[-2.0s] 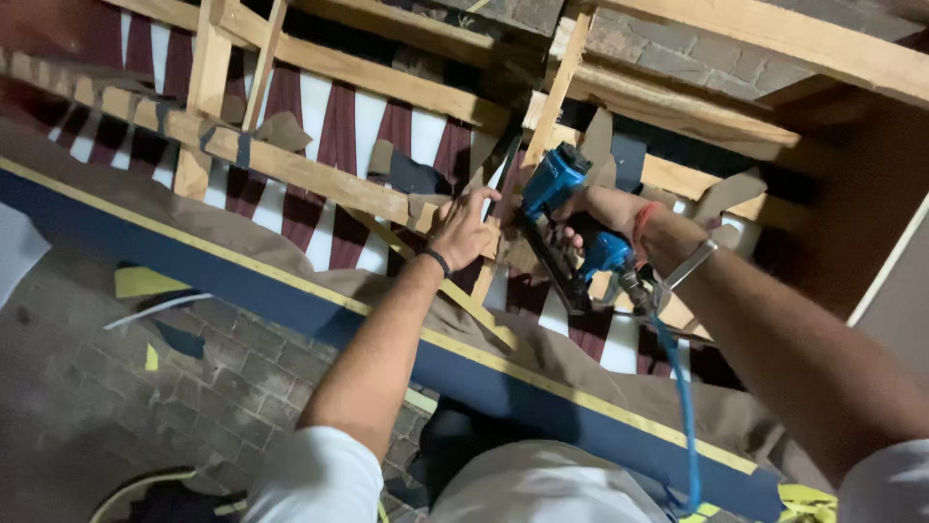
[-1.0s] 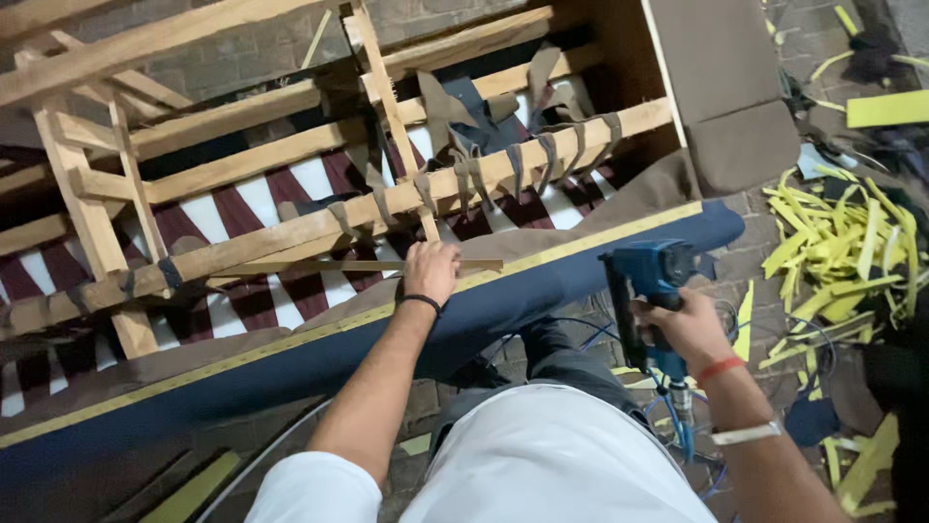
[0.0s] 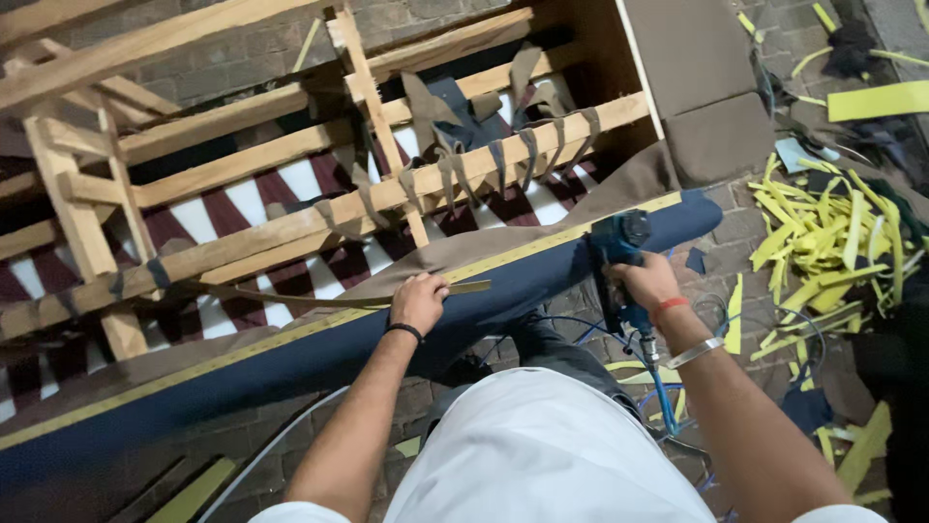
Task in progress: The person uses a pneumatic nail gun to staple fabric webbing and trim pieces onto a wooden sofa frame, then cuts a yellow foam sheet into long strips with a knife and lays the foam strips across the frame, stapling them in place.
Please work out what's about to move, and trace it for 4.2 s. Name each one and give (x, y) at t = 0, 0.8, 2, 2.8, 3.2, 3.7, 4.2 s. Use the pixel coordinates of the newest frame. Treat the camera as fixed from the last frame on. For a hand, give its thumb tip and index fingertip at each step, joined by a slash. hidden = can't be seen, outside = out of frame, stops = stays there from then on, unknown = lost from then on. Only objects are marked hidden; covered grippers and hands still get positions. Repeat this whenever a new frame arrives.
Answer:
blue pneumatic nail gun with long magazine: (620, 264) (655, 259) (682, 249) (703, 244) (689, 246) (583, 252) (502, 252)
long thin yellow trim strip: (331, 302) (383, 288) (385, 289) (381, 291) (386, 291) (339, 359) (264, 420)
left hand: (446, 290)/(446, 288) (498, 283)/(497, 279) (493, 284)/(493, 280) (493, 286)/(493, 281) (495, 286)/(495, 280) (443, 333)/(441, 330) (397, 403)/(394, 406)
right hand: (610, 268)/(610, 272) (643, 266)/(643, 269) (671, 254)/(674, 257) (692, 247)/(694, 250) (676, 251)/(679, 253) (577, 264)/(577, 262) (500, 265)/(505, 265)

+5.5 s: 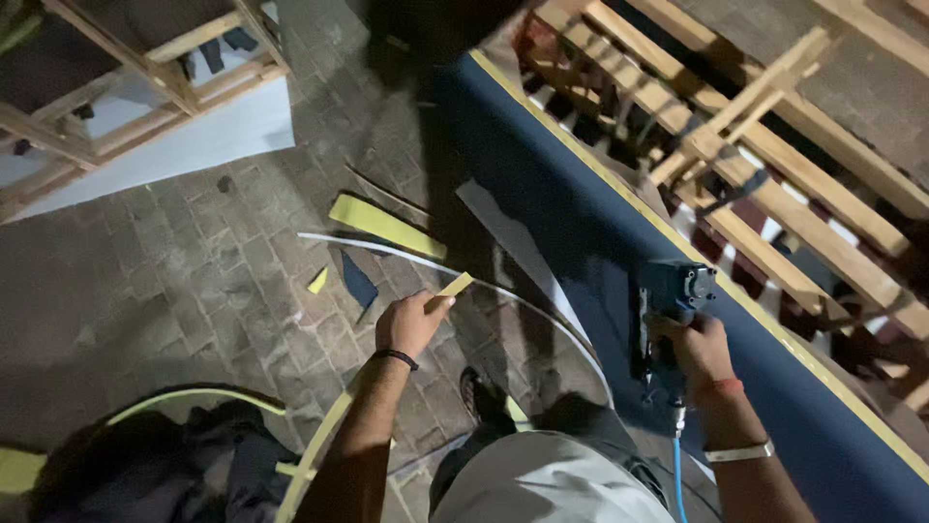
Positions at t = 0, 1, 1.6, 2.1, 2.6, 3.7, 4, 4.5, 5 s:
blue pneumatic nail gun with long magazine: (669, 320) (528, 103) (510, 16) (535, 11) outside outside outside outside outside
long thin yellow trim strip: (343, 402) (298, 175) outside outside outside hidden hidden hidden outside
left hand: (452, 301)/(436, 302) (387, 74)/(375, 80) outside outside outside outside outside outside outside
right hand: (655, 322)/(657, 328) (517, 104)/(523, 108) (503, 9)/(514, 11) (519, 11)/(538, 11) outside outside outside outside outside

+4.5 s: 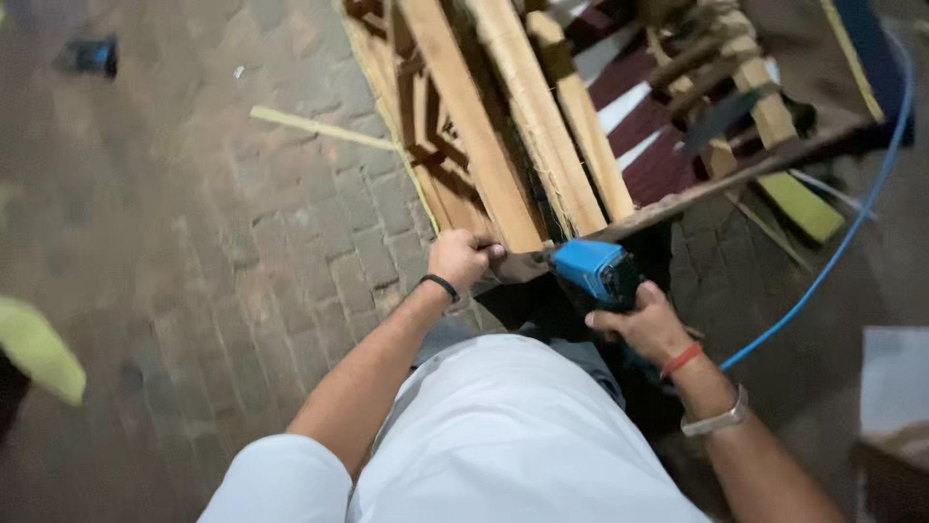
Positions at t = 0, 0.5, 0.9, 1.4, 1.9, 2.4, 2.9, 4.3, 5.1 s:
blue pneumatic nail gun with long magazine: (599, 280) (584, 319) (574, 311) (573, 340) (511, 372) (507, 354) (504, 348) (482, 325) (622, 337)
left hand: (501, 251)/(499, 248) (520, 264)/(521, 257) (513, 268)/(512, 261) (500, 275)/(502, 261) (518, 251)/(527, 241) (519, 250)/(524, 242) (513, 244)/(516, 230) (504, 234)/(506, 218) (578, 282)/(567, 261)
right hand: (590, 320)/(600, 314) (562, 345)/(564, 329) (554, 334)/(554, 316) (546, 351)/(559, 351) (528, 387)/(536, 353) (517, 367)/(526, 345) (512, 362)/(520, 339) (473, 343)/(506, 316) (595, 347)/(645, 318)

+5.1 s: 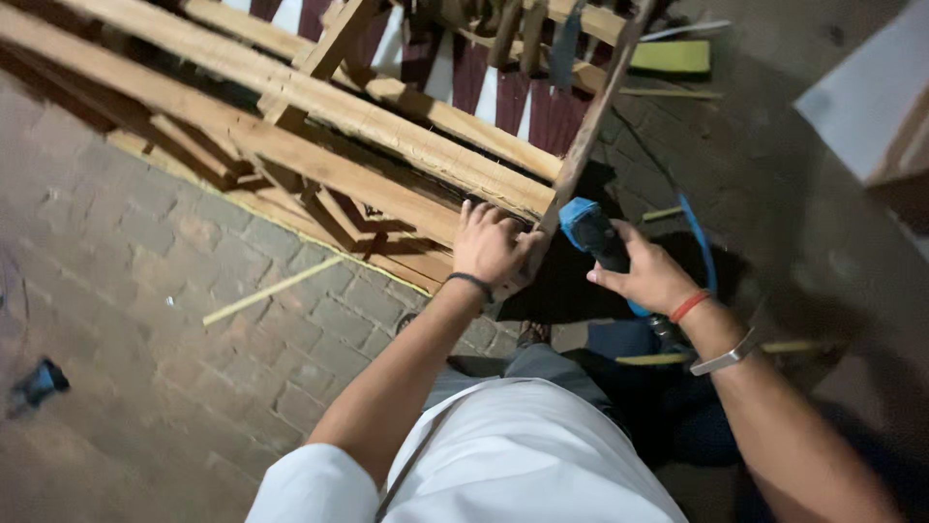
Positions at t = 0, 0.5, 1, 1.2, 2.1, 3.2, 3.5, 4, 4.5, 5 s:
blue pneumatic nail gun with long magazine: (602, 247) (566, 181) (547, 178) (550, 176) (640, 224) (577, 148) (624, 130) (688, 61) (700, 18) (619, 8)
left hand: (539, 234)/(519, 225) (525, 226)/(513, 225) (519, 226)/(516, 225) (524, 224)/(518, 224) (508, 231)/(504, 231) (557, 224)/(561, 191) (564, 238)/(555, 201) (547, 173)/(532, 185) (561, 161)/(535, 146) (553, 156)/(537, 155)
right hand: (590, 270)/(607, 220) (556, 199)/(573, 196) (536, 195)/(551, 197) (539, 187)/(555, 187) (626, 236)/(634, 222) (557, 160)/(576, 159) (609, 154)/(627, 155) (674, 79)/(678, 70) (689, 39)/(694, 39) (607, 21)/(611, 23)

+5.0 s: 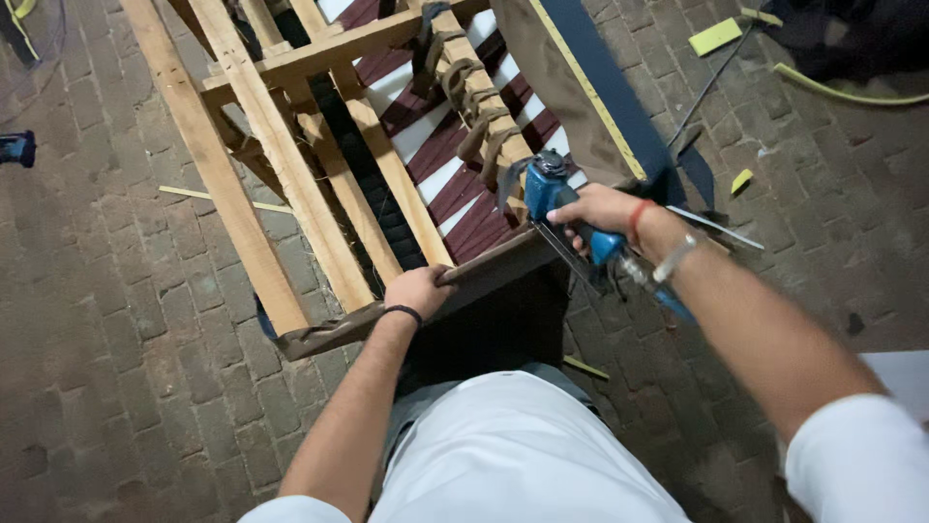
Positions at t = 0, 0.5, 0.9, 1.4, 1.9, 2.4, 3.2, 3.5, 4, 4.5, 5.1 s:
blue pneumatic nail gun with long magazine: (569, 215) (559, 196) (621, 182) (652, 154) (681, 180) (679, 249) (665, 237) (665, 243) (663, 236) (656, 232) (715, 168)
left hand: (454, 288)/(450, 275) (456, 293)/(452, 273) (513, 281)/(512, 240) (505, 266)/(503, 251) (507, 270)/(498, 257) (617, 221)/(611, 200) (612, 203)/(599, 206) (619, 202)/(609, 201) (613, 199)/(598, 203) (605, 204)/(598, 203) (469, 220)/(471, 216)
right hand: (551, 219)/(558, 221) (548, 200)/(557, 204) (604, 183)/(608, 193) (633, 156)/(646, 163) (671, 196)/(675, 185) (659, 255)/(663, 252) (653, 250)/(659, 247) (649, 253)/(652, 247) (650, 249)/(654, 245) (646, 247)/(645, 239) (692, 183)/(710, 184)

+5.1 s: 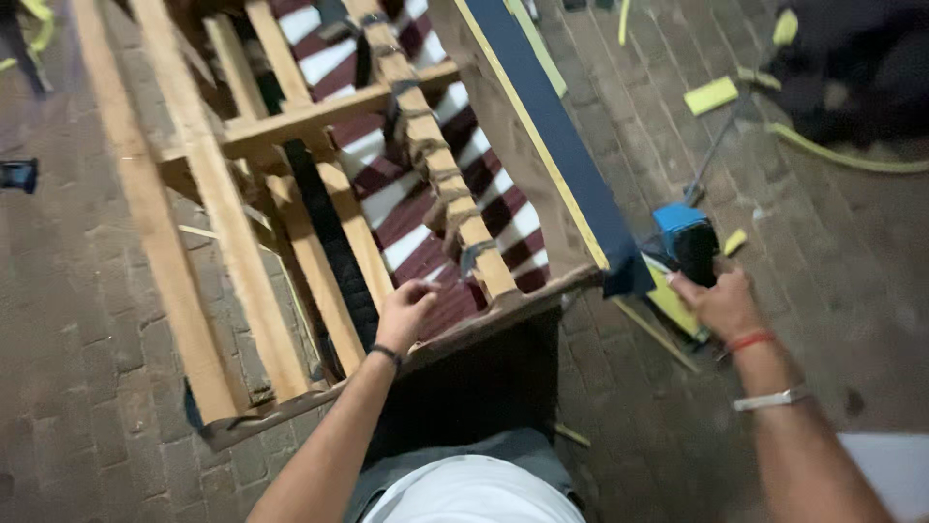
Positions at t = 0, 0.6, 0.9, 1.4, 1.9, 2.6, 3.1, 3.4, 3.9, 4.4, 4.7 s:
blue pneumatic nail gun with long magazine: (691, 261) (234, 295) (98, 337) (135, 232) (237, 227) hidden hidden hidden hidden hidden hidden
blue and black pneumatic staple gun: (17, 176) (17, 176) (17, 176) (17, 176) (17, 176) (17, 176) (17, 176) (17, 176) (17, 176) (20, 178) outside
left hand: (435, 294)/(438, 289) (286, 313)/(291, 307) (168, 344)/(176, 334) (14, 406)/(26, 395) (65, 305)/(77, 296) outside outside outside outside outside outside
right hand: (667, 276)/(686, 277) (268, 305)/(196, 286) (100, 356)/(70, 311) (145, 260)/(157, 220) (243, 258)/(247, 228) outside outside outside outside (22, 194)/(29, 182) outside

